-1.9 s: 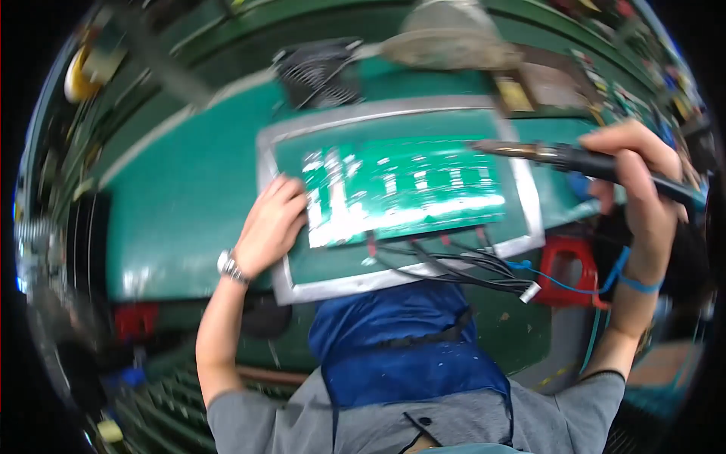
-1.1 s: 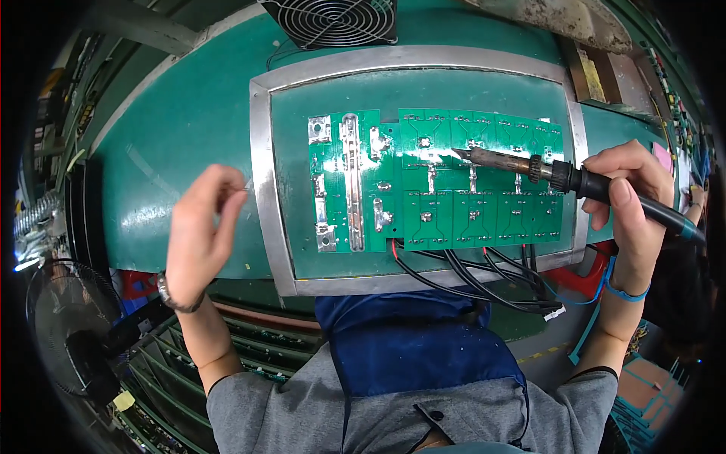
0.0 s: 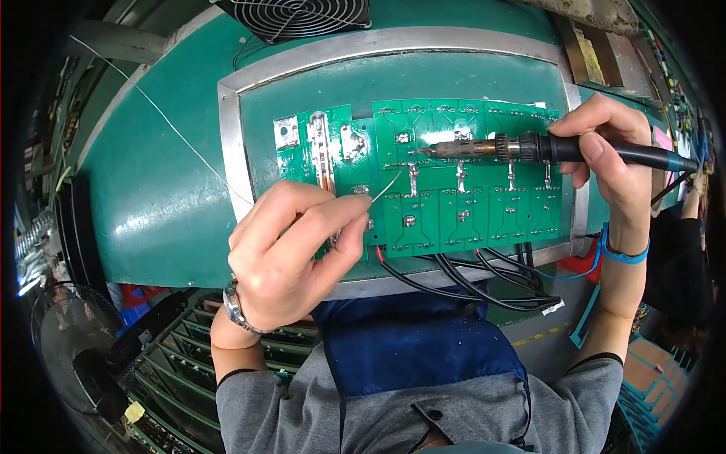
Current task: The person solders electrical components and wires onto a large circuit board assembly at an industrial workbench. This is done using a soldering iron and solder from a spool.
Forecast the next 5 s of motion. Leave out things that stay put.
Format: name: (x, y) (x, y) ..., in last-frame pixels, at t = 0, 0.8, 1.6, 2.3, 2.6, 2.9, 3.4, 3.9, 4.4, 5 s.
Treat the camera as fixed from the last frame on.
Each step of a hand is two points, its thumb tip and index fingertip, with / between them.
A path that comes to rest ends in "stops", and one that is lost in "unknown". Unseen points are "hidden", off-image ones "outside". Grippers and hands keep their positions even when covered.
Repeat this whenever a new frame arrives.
soldering iron: (547, 149) (572, 162) (595, 164) (681, 152) (681, 131) (672, 122) (666, 158) (636, 210) (616, 196) (605, 179)
solder wire: (213, 195) (243, 207) (230, 206) (195, 237) (191, 249) (195, 248) (194, 266) (176, 255) (172, 216) (172, 216)
green circuit board with cables: (422, 178) (422, 178) (422, 178) (422, 178) (422, 178) (422, 178) (422, 178) (422, 178) (422, 178) (433, 189)
right hand: (582, 135)/(556, 130) (610, 154)/(581, 142) (637, 168)/(610, 153) (689, 160)/(686, 143) (679, 123)/(677, 111) (678, 120)/(673, 104) (676, 176)/(673, 147) (651, 246)/(646, 201) (602, 207)/(609, 184) (574, 190)/(599, 158)

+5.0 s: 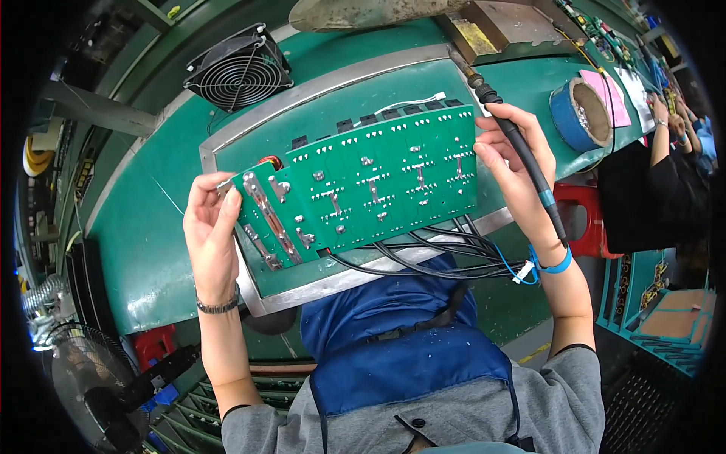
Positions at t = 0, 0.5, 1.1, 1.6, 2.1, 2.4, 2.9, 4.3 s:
soldering iron: (505, 123) (533, 177) (524, 171) (527, 177) (521, 172) (521, 171) (519, 174) (523, 168)
green circuit board with cables: (357, 187) (382, 228) (387, 226) (381, 231) (373, 230) (373, 223) (376, 229) (387, 216)
left hand: (238, 193)/(233, 177) (247, 290)/(230, 283) (285, 237)/(304, 199) (355, 219)/(359, 227) (415, 143)/(424, 199) (419, 117)/(432, 160) (450, 115)/(456, 164) (380, 269)/(386, 185)
right hand: (481, 146)/(490, 108) (526, 229)/(530, 171) (539, 214)/(531, 171) (538, 212)/(534, 170) (527, 202)/(522, 165) (524, 196)/(520, 161) (520, 203)/(514, 162) (535, 196)/(527, 157)

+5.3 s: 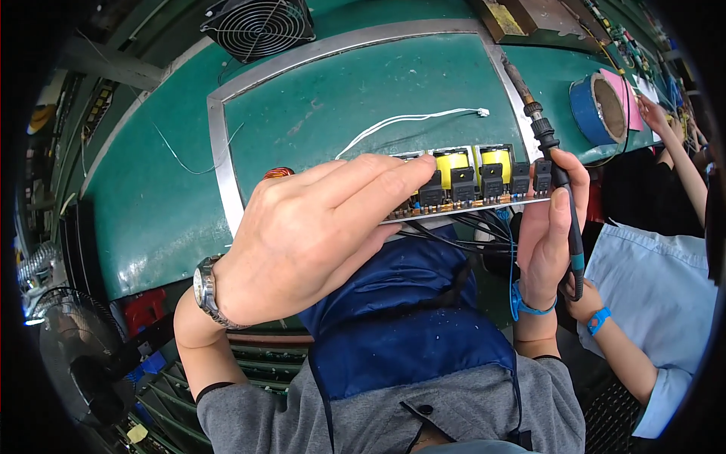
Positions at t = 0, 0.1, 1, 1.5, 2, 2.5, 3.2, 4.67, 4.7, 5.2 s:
soldering iron: (552, 157) (551, 157) (545, 139) (544, 135) (577, 138) (596, 139) (512, 154) (518, 127) (519, 129) (513, 126)
green circuit board with cables: (414, 187) (413, 188) (389, 181) (384, 178) (322, 136) (338, 164) (354, 176) (301, 196) stops
left hand: (376, 230)/(420, 166) (376, 229)/(421, 167) (313, 256)/(236, 125) (288, 223)/(281, 210) (179, 177)/(173, 149) (482, 184)/(477, 183) (288, 232)/(317, 169) (211, 180)/(238, 205) (211, 182)/(239, 207) (200, 186)/(245, 186)
right hand: (565, 191)/(561, 149) (564, 191)/(558, 149) (551, 164)/(545, 128) (549, 153)/(543, 120) (583, 147)/(571, 117) (607, 167)/(593, 133) (533, 187)/(513, 147) (519, 154)/(518, 134) stops

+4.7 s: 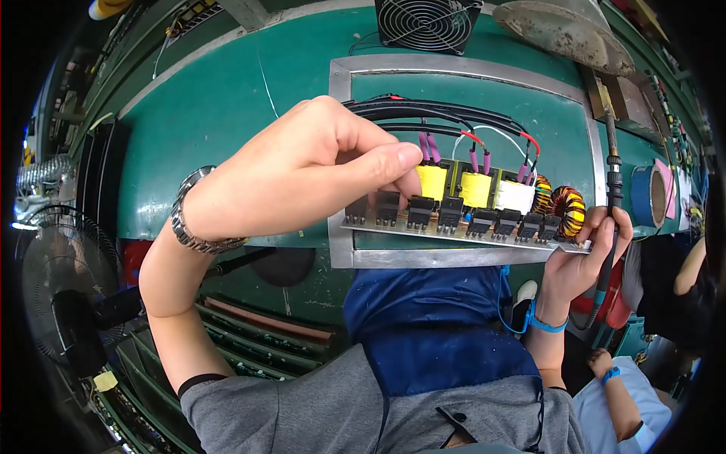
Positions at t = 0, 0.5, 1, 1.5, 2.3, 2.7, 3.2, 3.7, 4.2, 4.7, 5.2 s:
soldering iron: (615, 204) (612, 201) (613, 185) (609, 183) (610, 177) (608, 176) (608, 178) (607, 190) (602, 210) (610, 217) (609, 198)
green circuit board with cables: (459, 207) (461, 203) (469, 185) (469, 181) (476, 179) (469, 181) (474, 184) (466, 190) (457, 202) (456, 253) (340, 97)
left hand: (416, 159)/(407, 195) (396, 157)/(409, 174) (418, 67)/(451, 148) (505, 93)/(503, 150) (526, 82)/(511, 129) (481, 151)/(469, 166) (425, 53)/(434, 127) (418, 120)/(391, 154) (452, 188)/(467, 146) (472, 238)/(453, 208) (240, 157)/(273, 116)
right hand: (610, 224)/(614, 209) (611, 219)/(613, 204) (613, 200)/(615, 185) (609, 196)/(610, 180) (607, 185)/(608, 169) (607, 184)/(606, 169) (609, 193)/(609, 178) (608, 209)/(607, 191) (600, 229)/(600, 213) (610, 261)/(599, 220) (610, 222)/(605, 196)

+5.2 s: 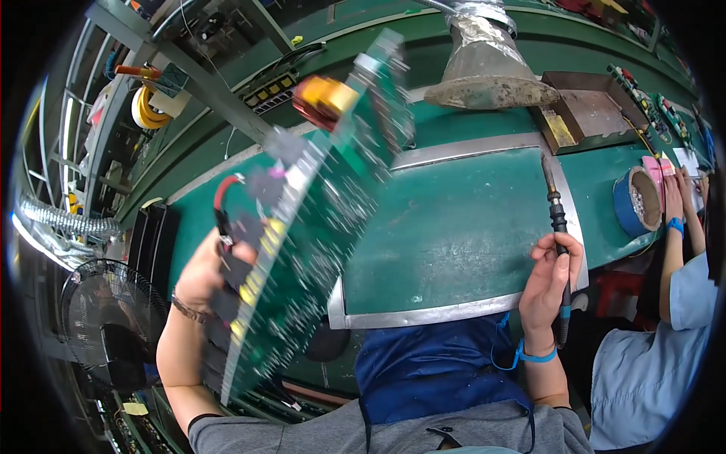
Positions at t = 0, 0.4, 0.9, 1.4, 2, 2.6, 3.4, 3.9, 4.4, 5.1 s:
soldering iron: (560, 233) (545, 240) (547, 247) (548, 244) (547, 241) (546, 239) stops
green circuit board with cables: (309, 216) (308, 48) (362, 36) (394, 42) stops
green circuit board with cables: (268, 94) (268, 94) (268, 94) (268, 94) (288, 88) (304, 81) (313, 84) (308, 83) (298, 62) (246, 104)
left hand: (250, 257)/(269, 232) (262, 63)/(275, 68) (338, 33)/(344, 32) (324, 22)/(329, 25) (296, 81)/(287, 73) (300, 68)/(284, 63) (297, 112)/(291, 99) (298, 103)/(296, 91) (296, 56)/(288, 59) (198, 66)/(205, 75)
right hand: (565, 256)/(557, 233) (546, 259)/(542, 243) (546, 272)/(542, 259) (550, 271)/(546, 259) (551, 270)/(546, 260) (549, 267)/(546, 257) (546, 267)/(542, 255) (543, 266)/(540, 253) (545, 263)/(540, 250) (545, 257)/(541, 241)

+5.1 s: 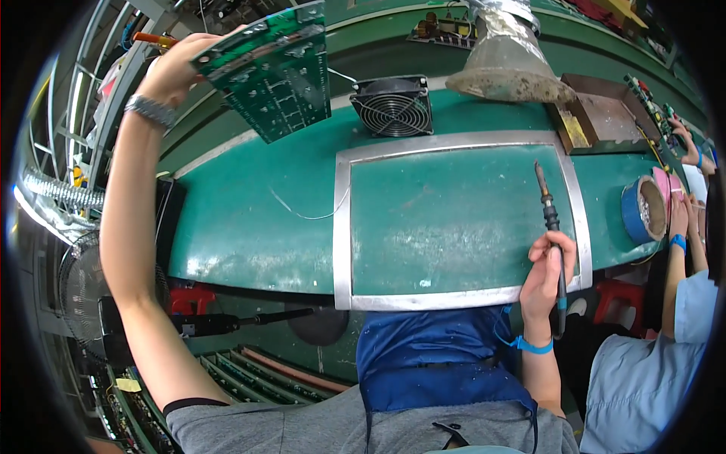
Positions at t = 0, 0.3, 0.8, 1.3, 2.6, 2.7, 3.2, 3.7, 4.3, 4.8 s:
soldering iron: (552, 229) (553, 232) (564, 230) (563, 242) (571, 217) (582, 220) (584, 222) (576, 235) (565, 216) (568, 227)
solder wire: (297, 213) hidden hidden hidden (331, 171) (335, 168) (335, 176) (364, 164) (388, 193) (392, 202)
green circuit board with cables: (275, 74) (230, 146) (458, 270) (464, 239) (461, 231) stops
left hand: (226, 35)/(231, 45) (113, 97)/(143, 77) (459, 202)/(447, 229) (426, 178)/(439, 185) (393, 194)/(399, 182) (397, 190)/(402, 177) (393, 194)/(397, 181) (440, 210)/(448, 195) (462, 220)/(470, 204) (463, 230)/(473, 215)
right hand: (554, 250)/(550, 233) (551, 249)/(548, 232) (566, 250)/(563, 231) (548, 260)/(555, 241) (586, 240)/(586, 217) (603, 238)/(595, 218) (602, 220)/(597, 217) (594, 228)/(588, 225) (574, 206)/(569, 206) (583, 214)/(578, 217)

